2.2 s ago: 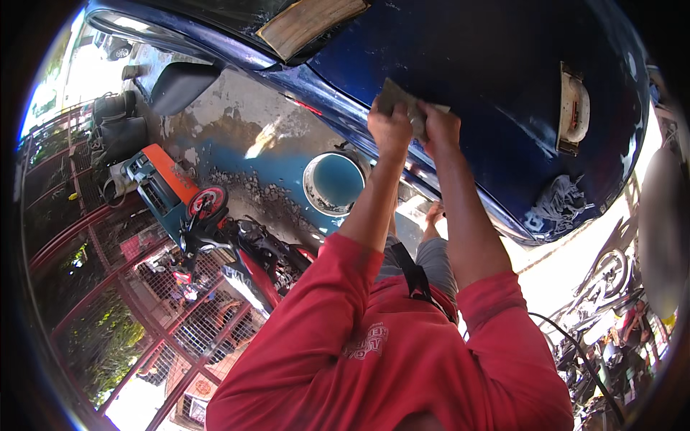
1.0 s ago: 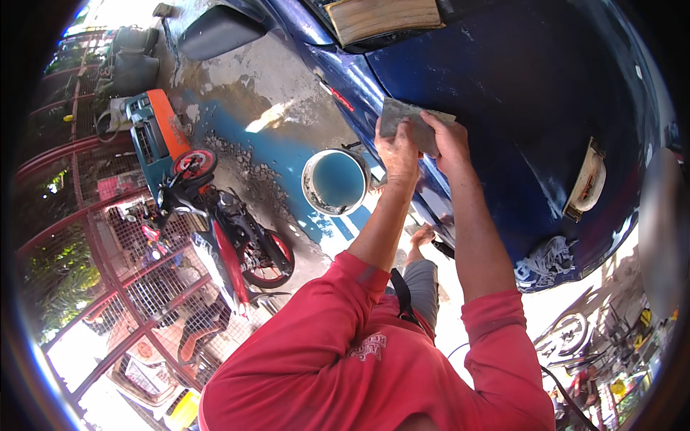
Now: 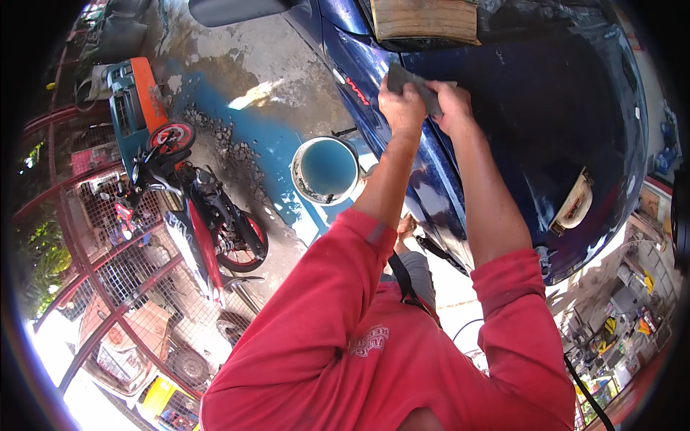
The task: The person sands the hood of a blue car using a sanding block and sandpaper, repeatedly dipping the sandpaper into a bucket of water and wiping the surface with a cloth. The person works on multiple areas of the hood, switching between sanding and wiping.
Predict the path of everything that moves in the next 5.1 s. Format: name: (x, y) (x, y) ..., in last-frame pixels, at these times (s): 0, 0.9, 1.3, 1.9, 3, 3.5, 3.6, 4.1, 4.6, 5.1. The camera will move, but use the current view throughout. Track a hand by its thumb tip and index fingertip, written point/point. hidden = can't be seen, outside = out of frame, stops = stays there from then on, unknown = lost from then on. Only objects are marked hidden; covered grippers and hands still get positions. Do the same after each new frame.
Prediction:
flat gray sanding sheet: (415, 86) (414, 79) (423, 77) (432, 62) (538, 231) (541, 226) (535, 214) (532, 214) stops
gray cloth: (542, 260) (542, 260) (542, 260) (542, 260) (538, 265) (450, 238) (412, 216) (327, 175) (338, 185) (477, 66)
left hand: (409, 93)/(400, 81) (408, 83)/(402, 70) (414, 73)/(403, 58) (426, 62)/(419, 54) (531, 215)/(522, 196) (432, 217)/(435, 202) (395, 207)/(397, 190) (334, 169)/(320, 162) (319, 176)/(326, 170) (493, 85)/(484, 49)
right hand: (425, 88)/(425, 89) (425, 74)/(424, 76) (434, 70)/(433, 73) (442, 61)/(439, 65) (524, 265)/(537, 265) (514, 242)/(534, 229) (522, 217)/(546, 212) (548, 234)/(562, 229) (528, 235)/(545, 231) (508, 212)/(540, 222)

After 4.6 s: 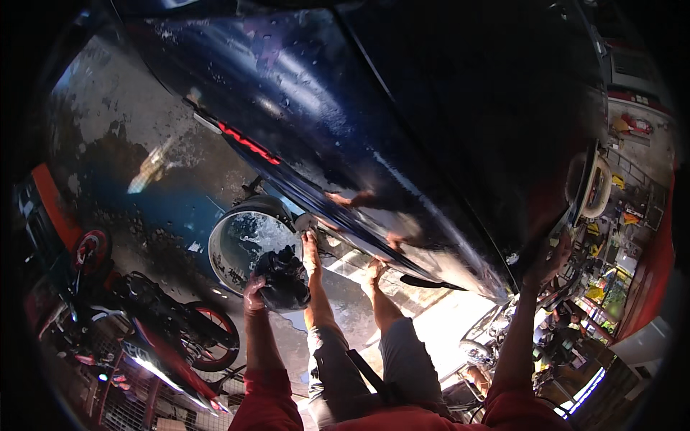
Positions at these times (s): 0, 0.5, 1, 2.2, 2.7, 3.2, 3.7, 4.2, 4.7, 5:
flat gray sanding sheet: (556, 225) (551, 225) (550, 225) (527, 245) (538, 261) (547, 277) (555, 291) (467, 389) (466, 383) (456, 383)
gray cloth: (282, 278) (621, 72) (650, 252) (503, 300) (265, 252) (326, 286) (587, 95) (594, 232) (591, 277) (580, 199)
sanding block with white handle: (594, 185) (594, 185) (594, 185) (594, 185) (594, 185) (594, 185) (581, 246) (478, 360) (474, 355) (461, 354)
left hand: (251, 273)/(257, 254) (517, 61)/outside (494, 195)/(524, 145) (271, 213)/(261, 175) (266, 241)/(259, 235) (304, 282)/(304, 268) (513, 57)/outside (577, 230)/(586, 216) (531, 230)/(557, 218) (507, 161)/(506, 91)
right hand: (547, 239)/(565, 228) (527, 231)/(564, 225) (524, 230)/(559, 224) (537, 237)/(538, 235) (575, 247)/(572, 242) (575, 255)/(572, 247) (572, 262)/(569, 262) (475, 368)/(472, 371) (474, 362)/(469, 362) (461, 362)/(456, 363)

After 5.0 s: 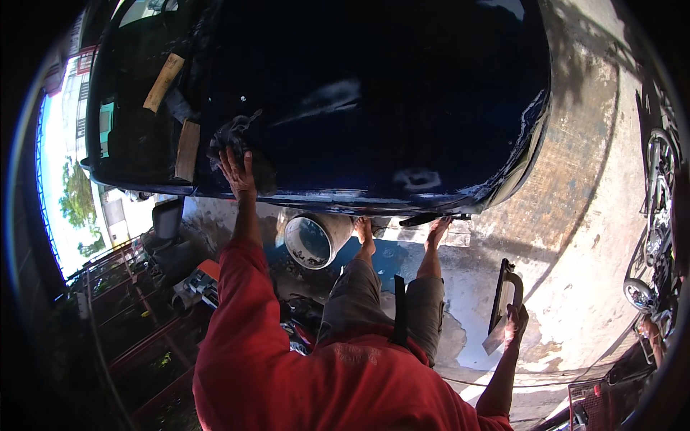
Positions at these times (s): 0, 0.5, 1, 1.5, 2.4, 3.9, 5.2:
flat gray sanding sheet: (497, 336) (490, 275) (456, 155) (388, 80) (403, 238) (379, 241) (391, 227)
gray cloth: (239, 145) (455, 147) (245, 116) (288, 252) (341, 247) (324, 258) (320, 134)
sanding block with white handle: (508, 295) (518, 224) (415, 101) (329, 39) hidden (321, 56) (321, 56)
left hand: (252, 152)/(228, 142) (461, 173)/(458, 141) (241, 129)/(227, 121) (281, 249)/(280, 246) (327, 242)/(336, 238) (316, 249)/(325, 250) (328, 153)/(307, 132)
right hand: (511, 307)/(510, 309) (537, 244)/(534, 250) (446, 115)/(459, 110) (350, 31)/(401, 28) (388, 220)/(408, 228) (386, 241)/(388, 238) (399, 209)/(401, 207)

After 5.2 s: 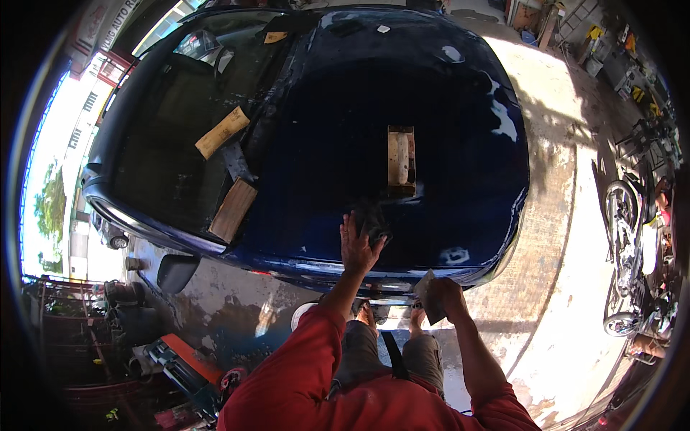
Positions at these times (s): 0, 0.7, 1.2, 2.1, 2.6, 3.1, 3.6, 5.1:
flat gray sanding sheet: (429, 296) (390, 305) (308, 281) (308, 247) (304, 241) (300, 233) (304, 233) (316, 266)
gray cloth: (370, 223) (298, 169) (296, 179) stops
left hand: (386, 237)/(370, 218) (312, 173)/(296, 168) (301, 283)/(304, 277) (301, 249)/(303, 250) (300, 242)/(300, 241) (296, 237)/(298, 236) (299, 238)/(301, 238) (303, 261)/(304, 260)
right hand: (437, 280)/(435, 280) (397, 301)/(395, 288) (320, 267)/(325, 265) (317, 240)/(321, 243) (313, 235)/(316, 239) (309, 230)/(312, 233) (313, 230)/(315, 234) (320, 255)/(320, 260)

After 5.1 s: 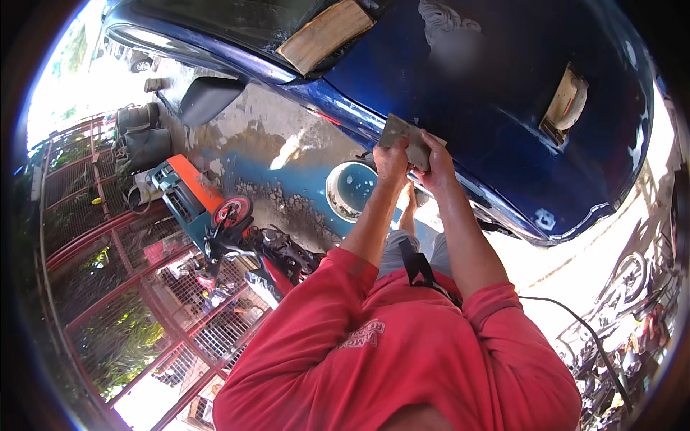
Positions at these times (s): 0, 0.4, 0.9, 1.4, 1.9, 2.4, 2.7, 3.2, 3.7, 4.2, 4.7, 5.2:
flat gray sanding sheet: (412, 140) (415, 112) (414, 122) (415, 114) (414, 94) (413, 117) (412, 114) (410, 89) (415, 104) (422, 80) (407, 100) (413, 70)
left hand: (401, 129)/(401, 128) (408, 111)/(408, 113) (408, 123)/(408, 124) (409, 116)/(411, 117) (409, 98)/(411, 101) (403, 104)/(405, 106) (406, 105)/(407, 108) (406, 97)/(406, 101) (410, 92)/(411, 97) (417, 85)/(418, 91) (401, 86)/(400, 87) (408, 83)/(408, 86)
right hand: (422, 130)/(418, 134) (423, 104)/(422, 108) (421, 117)/(422, 119) (423, 113)/(422, 115) (425, 97)/(425, 100) (420, 104)/(420, 107) (419, 103)/(420, 106) (420, 94)/(421, 96) (425, 90)/(425, 93) (431, 85)/(430, 88) (416, 86)/(418, 89) (425, 73)/(425, 75)

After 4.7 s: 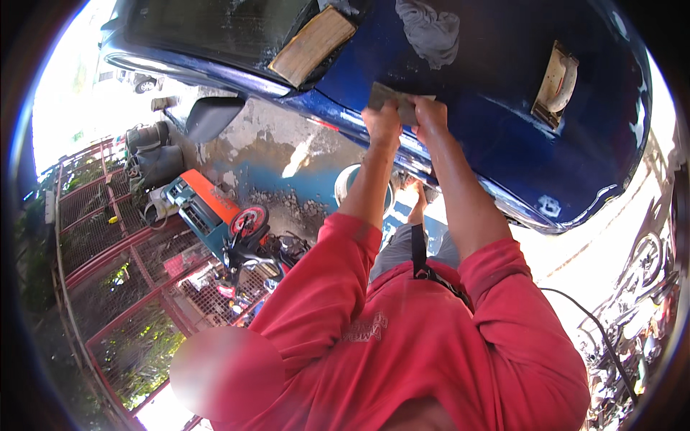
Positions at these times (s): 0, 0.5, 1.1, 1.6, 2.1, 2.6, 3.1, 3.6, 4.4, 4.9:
flat gray sanding sheet: (399, 103) (401, 74) (393, 111) (386, 78) (391, 115) (385, 114) (392, 113) (390, 110) (378, 89) (376, 107)
left hand: (390, 91)/(389, 91) (397, 87)/(398, 90) (378, 99)/(381, 102) (383, 84)/(387, 92) (377, 98)/(380, 100) (379, 114)/(380, 117) (381, 106)/(383, 111) (380, 106)/(384, 110) (374, 93)/(375, 95) (369, 93)/(370, 100)
right hand: (407, 88)/(410, 91) (413, 75)/(413, 77) (399, 97)/(402, 97) (398, 86)/(400, 88) (398, 103)/(399, 104) (395, 108)/(397, 111) (395, 97)/(398, 98) (397, 96)/(400, 102) (390, 91)/(394, 91) (385, 89)/(388, 93)

